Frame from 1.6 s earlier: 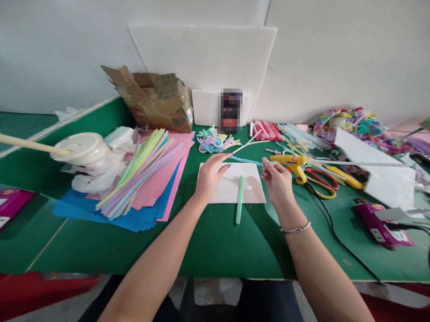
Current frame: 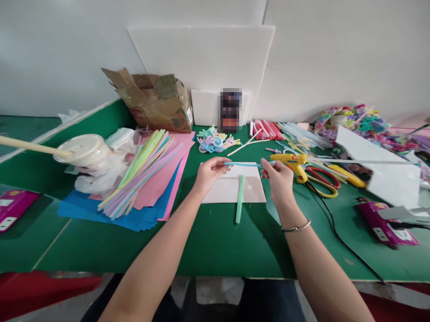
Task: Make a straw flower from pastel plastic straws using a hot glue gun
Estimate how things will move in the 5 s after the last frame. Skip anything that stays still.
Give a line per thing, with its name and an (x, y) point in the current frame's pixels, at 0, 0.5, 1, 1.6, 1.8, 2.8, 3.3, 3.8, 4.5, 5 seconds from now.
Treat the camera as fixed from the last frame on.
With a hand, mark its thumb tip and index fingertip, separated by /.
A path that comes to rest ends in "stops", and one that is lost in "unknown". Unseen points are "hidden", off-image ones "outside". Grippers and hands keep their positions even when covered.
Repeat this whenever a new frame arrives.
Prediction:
left hand: (231, 166)/(228, 163) (224, 163)/(222, 168) (219, 166)/(218, 167) (219, 166)/(218, 170) (220, 163)/(217, 169) (227, 169)/(230, 165) (226, 167)/(227, 171) (219, 166)/(218, 169) (229, 170)/(232, 166) (229, 170)/(231, 169)
right hand: (261, 158)/(266, 169) (256, 161)/(261, 170) (255, 165)/(253, 169) (253, 168)/(250, 171) (252, 162)/(253, 169) (257, 160)/(263, 171) (260, 159)/(262, 169) (255, 164)/(252, 168) (260, 159)/(263, 170) (257, 162)/(263, 171)

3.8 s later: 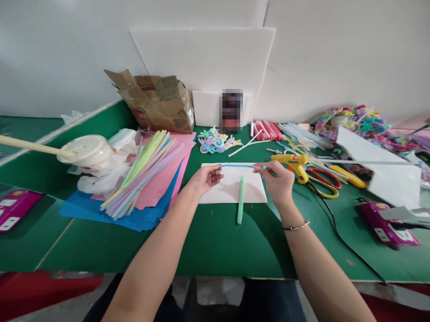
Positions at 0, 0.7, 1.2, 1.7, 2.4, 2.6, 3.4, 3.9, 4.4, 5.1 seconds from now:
twisted blue plastic straw strip: (238, 165) (245, 167) (247, 169) (245, 167) (242, 161) (244, 162) (245, 167) (244, 167) (242, 161) (246, 165)
left hand: (221, 166)/(219, 169) (231, 170)/(233, 166) (230, 170)/(233, 170) (227, 168)/(227, 171) (222, 166)/(222, 167) (229, 165)/(225, 170) (231, 173)/(239, 169) (231, 170)/(233, 171) (227, 161)/(221, 170) (230, 166)/(228, 164)
right hand: (256, 164)/(254, 169) (261, 159)/(265, 170) (258, 162)/(264, 171) (263, 157)/(262, 167) (266, 158)/(261, 162) (267, 156)/(262, 162) (263, 164)/(266, 165) (262, 162)/(264, 166) (266, 156)/(261, 160) (267, 155)/(263, 164)

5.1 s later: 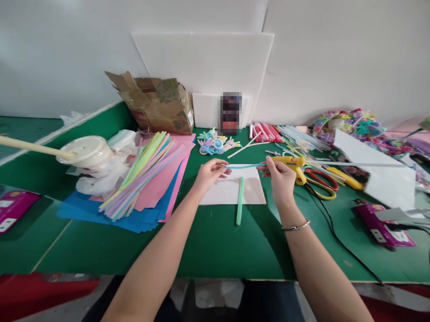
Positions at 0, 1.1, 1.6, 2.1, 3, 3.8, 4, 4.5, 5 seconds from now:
left hand: (228, 168)/(227, 165) (224, 166)/(227, 168) (224, 167)/(227, 168) (222, 167)/(226, 168) (221, 166)/(223, 168) (224, 160)/(219, 172) (223, 158)/(218, 169) (222, 162)/(222, 170) (220, 161)/(220, 167)
right hand: (266, 157)/(262, 166) (266, 157)/(268, 163) (265, 157)/(268, 161) (266, 158)/(269, 162) (265, 159)/(266, 163) (261, 164)/(261, 166) (267, 162)/(264, 165) (256, 163)/(256, 168) (261, 158)/(255, 169)

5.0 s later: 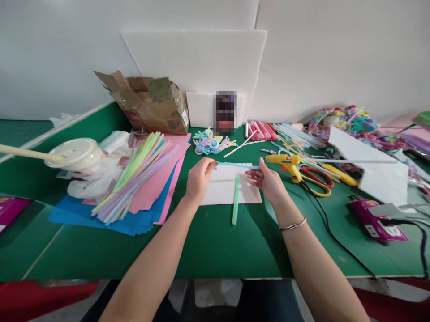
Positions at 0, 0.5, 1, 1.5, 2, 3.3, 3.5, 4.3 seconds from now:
twisted blue plastic straw strip: (235, 165) (240, 168) (236, 169) (234, 178) (234, 179) (222, 173) (219, 169) (220, 168)
folded green plastic straw strip: (236, 200) (236, 200) (236, 200) (236, 200) (236, 200) (231, 180) stops
left hand: (215, 162)/(216, 168) (225, 165)/(219, 175) (224, 162)/(222, 171) (235, 179)/(238, 185) (234, 182)/(234, 189) (217, 173)/(219, 173) (213, 170)/(215, 170) (221, 172)/(224, 173)
right hand: (257, 158)/(251, 169) (262, 156)/(261, 164) (258, 158)/(256, 167) (248, 164)/(247, 171) (247, 164)/(247, 171) (236, 184)/(236, 184) stops

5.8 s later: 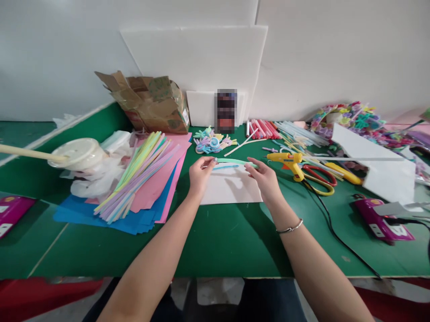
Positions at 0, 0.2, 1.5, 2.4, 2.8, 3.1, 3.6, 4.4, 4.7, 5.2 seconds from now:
folded green plastic straw strip: (234, 161) (232, 149) (252, 164) (258, 166) stops
left hand: (215, 159)/(215, 160) (211, 157)/(210, 158) (231, 170)/(230, 170) (229, 170)/(231, 175) (229, 176)/(227, 178) (229, 169)/(229, 175) (235, 174)/(234, 174) (233, 172)/(231, 179) (230, 175)/(228, 178) (229, 170)/(231, 169)
right hand: (245, 165)/(245, 161) (243, 167)/(244, 161) (244, 160)/(243, 171) (237, 170)/(238, 173) (234, 172)/(234, 175) (236, 169)/(239, 176) (238, 169)/(241, 178) (237, 170)/(241, 177) (233, 173)/(238, 178) (240, 168)/(245, 177)

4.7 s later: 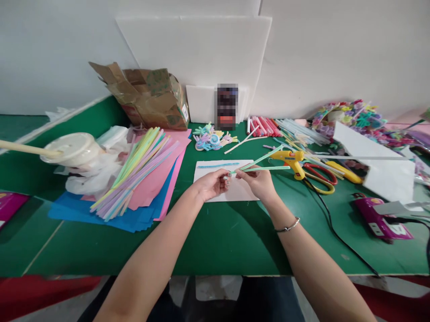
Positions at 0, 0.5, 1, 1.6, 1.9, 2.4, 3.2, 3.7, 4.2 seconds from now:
left hand: (230, 173)/(228, 176) (230, 168)/(232, 167) (235, 171)/(234, 172) (232, 169)/(234, 175) (231, 168)/(233, 173) (231, 168)/(231, 173) (232, 173)/(229, 176) (237, 173)/(236, 172) (231, 170)/(231, 174)
right hand: (234, 170)/(238, 175) (242, 166)/(246, 175) (241, 168)/(243, 175) (239, 167)/(243, 174) (241, 165)/(242, 172) (244, 163)/(245, 169) (240, 165)/(242, 172) (246, 162)/(247, 169) (243, 164)/(244, 170)

